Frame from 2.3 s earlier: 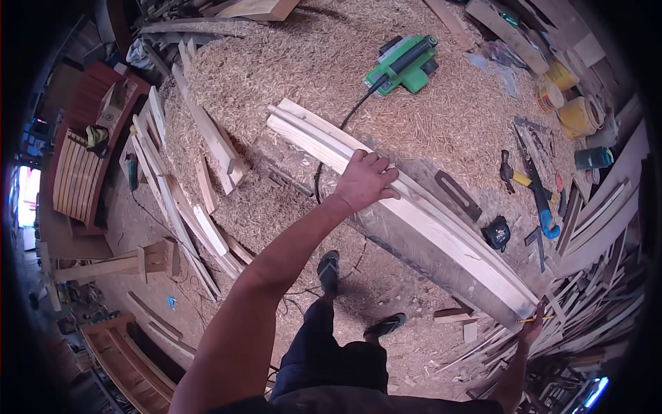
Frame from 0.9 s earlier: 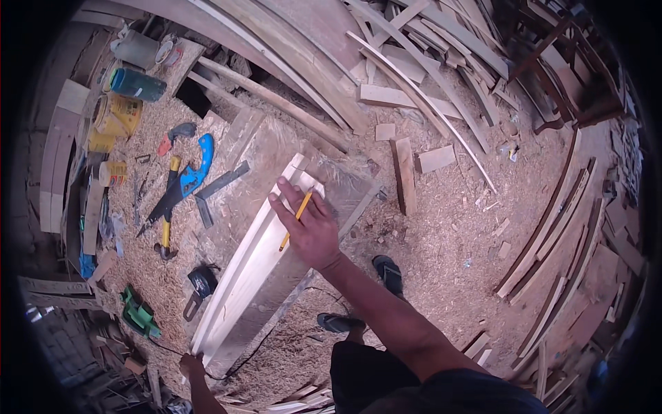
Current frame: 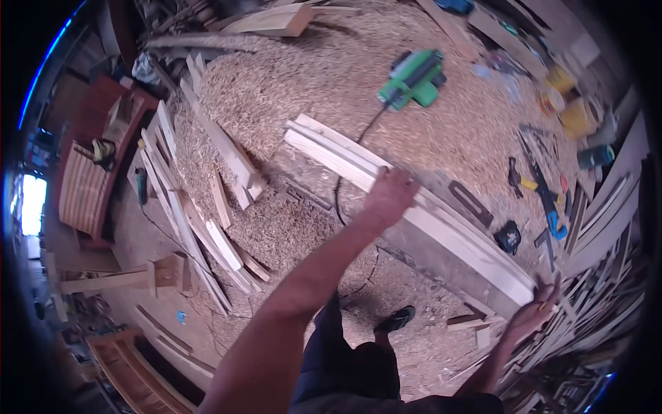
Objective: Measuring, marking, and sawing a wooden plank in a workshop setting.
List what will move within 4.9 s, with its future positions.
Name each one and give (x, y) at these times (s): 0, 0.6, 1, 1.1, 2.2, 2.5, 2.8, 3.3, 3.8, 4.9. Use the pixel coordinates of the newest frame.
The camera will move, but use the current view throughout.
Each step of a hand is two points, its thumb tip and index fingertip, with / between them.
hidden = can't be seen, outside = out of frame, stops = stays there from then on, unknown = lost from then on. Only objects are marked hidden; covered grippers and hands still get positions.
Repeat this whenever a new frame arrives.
wide pale wooden plank: (416, 215) (416, 215) (416, 215) (416, 215) (416, 215) (416, 215) (416, 215) (435, 229) (558, 126) (491, 253)
narrow curved wooden strip: (424, 202) (433, 199) (428, 198) (433, 201) (437, 202) (430, 198) (465, 187) (488, 153) stops
yellow pencil: (544, 303) (282, 159) (284, 155) (285, 154) (281, 146) (256, 182) (448, 332) hidden hidden (545, 296)
black tape measure with green blade: (508, 237) (508, 237) (508, 237) (508, 237) (508, 237) (508, 237) (508, 237) (508, 237) (508, 237) (517, 226)
left hand: (413, 205)/(411, 187) (374, 175)/(376, 170) (364, 173)/(366, 167) (366, 172)/(367, 167) (395, 181)/(396, 175) (394, 178)/(394, 173) (436, 167)/(437, 150) (491, 266)/(510, 233) unknown
right hand: (549, 287)/(551, 276) (285, 162)/(275, 141) (287, 162)/(282, 135) (290, 158)/(283, 133) (280, 147)/(279, 131) (248, 174)/(247, 166) (443, 308)/(445, 297) (486, 383)/(483, 383) (502, 349)/(498, 346) (538, 298)/(550, 286)

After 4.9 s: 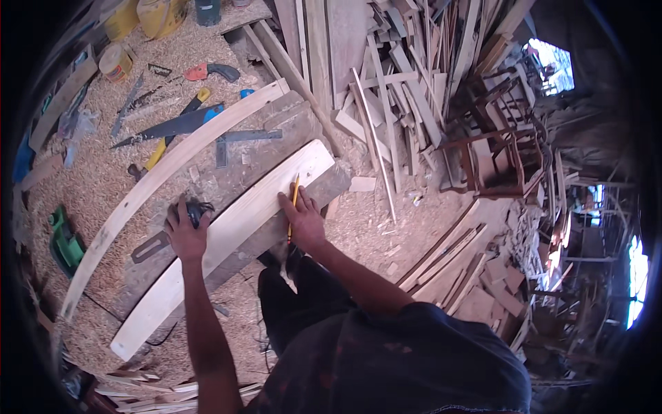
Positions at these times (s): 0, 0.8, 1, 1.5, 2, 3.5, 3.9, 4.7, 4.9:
yellow pencil: (294, 205) (369, 204) (378, 202) (388, 196) (397, 125) (354, 146) (357, 142) (352, 145) (351, 145)
black tape measure with green blade: (195, 212) (326, 222) (339, 225) (347, 211) (259, 204) (259, 199) stops
left hand: (200, 213)/(177, 204) (324, 208)/(321, 203) (340, 209)/(332, 205) (377, 204)/(357, 196) (283, 196)/(276, 192) (287, 193)/(282, 185) stops
right hand: (288, 218)/(283, 194) (351, 203)/(344, 200) (363, 209)/(361, 201) (377, 201)/(372, 194) (378, 119)/(377, 119) (344, 140)/(342, 141) (349, 135)/(346, 137) (340, 142)/(341, 140) (340, 142)/(340, 140)

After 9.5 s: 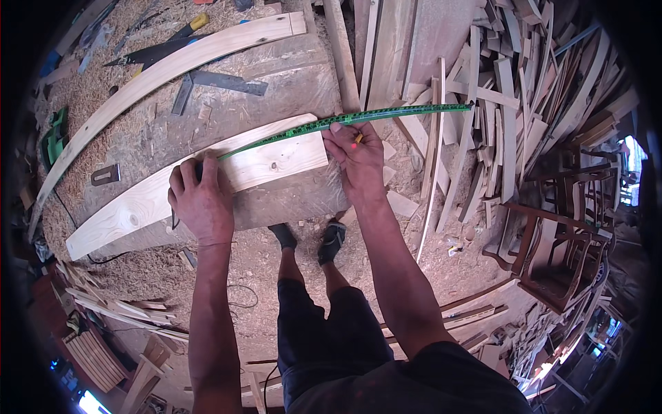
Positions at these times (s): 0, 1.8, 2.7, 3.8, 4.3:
yellow pencil: (358, 140) (331, 193) (327, 190) (352, 217) (342, 202)
right hand: (335, 126)/(342, 121) (319, 173)/(314, 153) (315, 173)/(309, 148) (329, 186)/(327, 167) (328, 179)/(327, 155)

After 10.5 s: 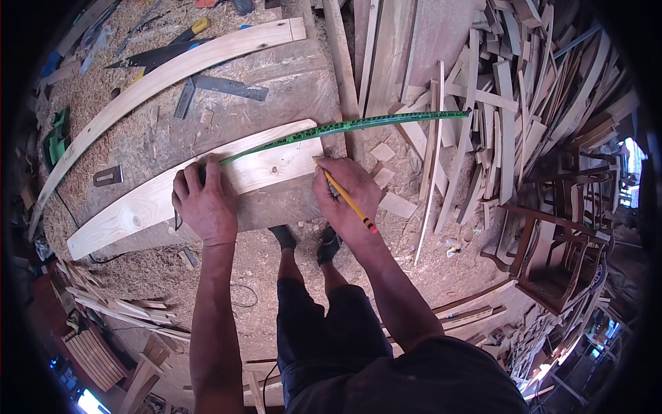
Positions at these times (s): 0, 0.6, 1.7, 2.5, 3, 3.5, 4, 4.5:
yellow pencil: (344, 195) (349, 189) (342, 186) (369, 223) (357, 259) (387, 264) (402, 273) (371, 273)
black tape measure with green blade: (203, 169) (202, 169) (202, 169) (197, 171) (198, 169) (195, 168) (144, 157) (130, 162)
left hand: (219, 175)/(212, 156) (219, 175)/(211, 156) (219, 173)/(210, 155) (215, 175)/(207, 156) (213, 173)/(206, 154) (213, 169)/(204, 149) (162, 153)/(158, 139) (183, 105)/(168, 88)
right hand: (321, 172)/(323, 163) (329, 166)/(330, 147) (324, 166)/(323, 146) (346, 212)/(343, 202) (339, 253)/(338, 243) (368, 257)/(367, 249) (386, 267)/(385, 263) (356, 268)/(356, 263)

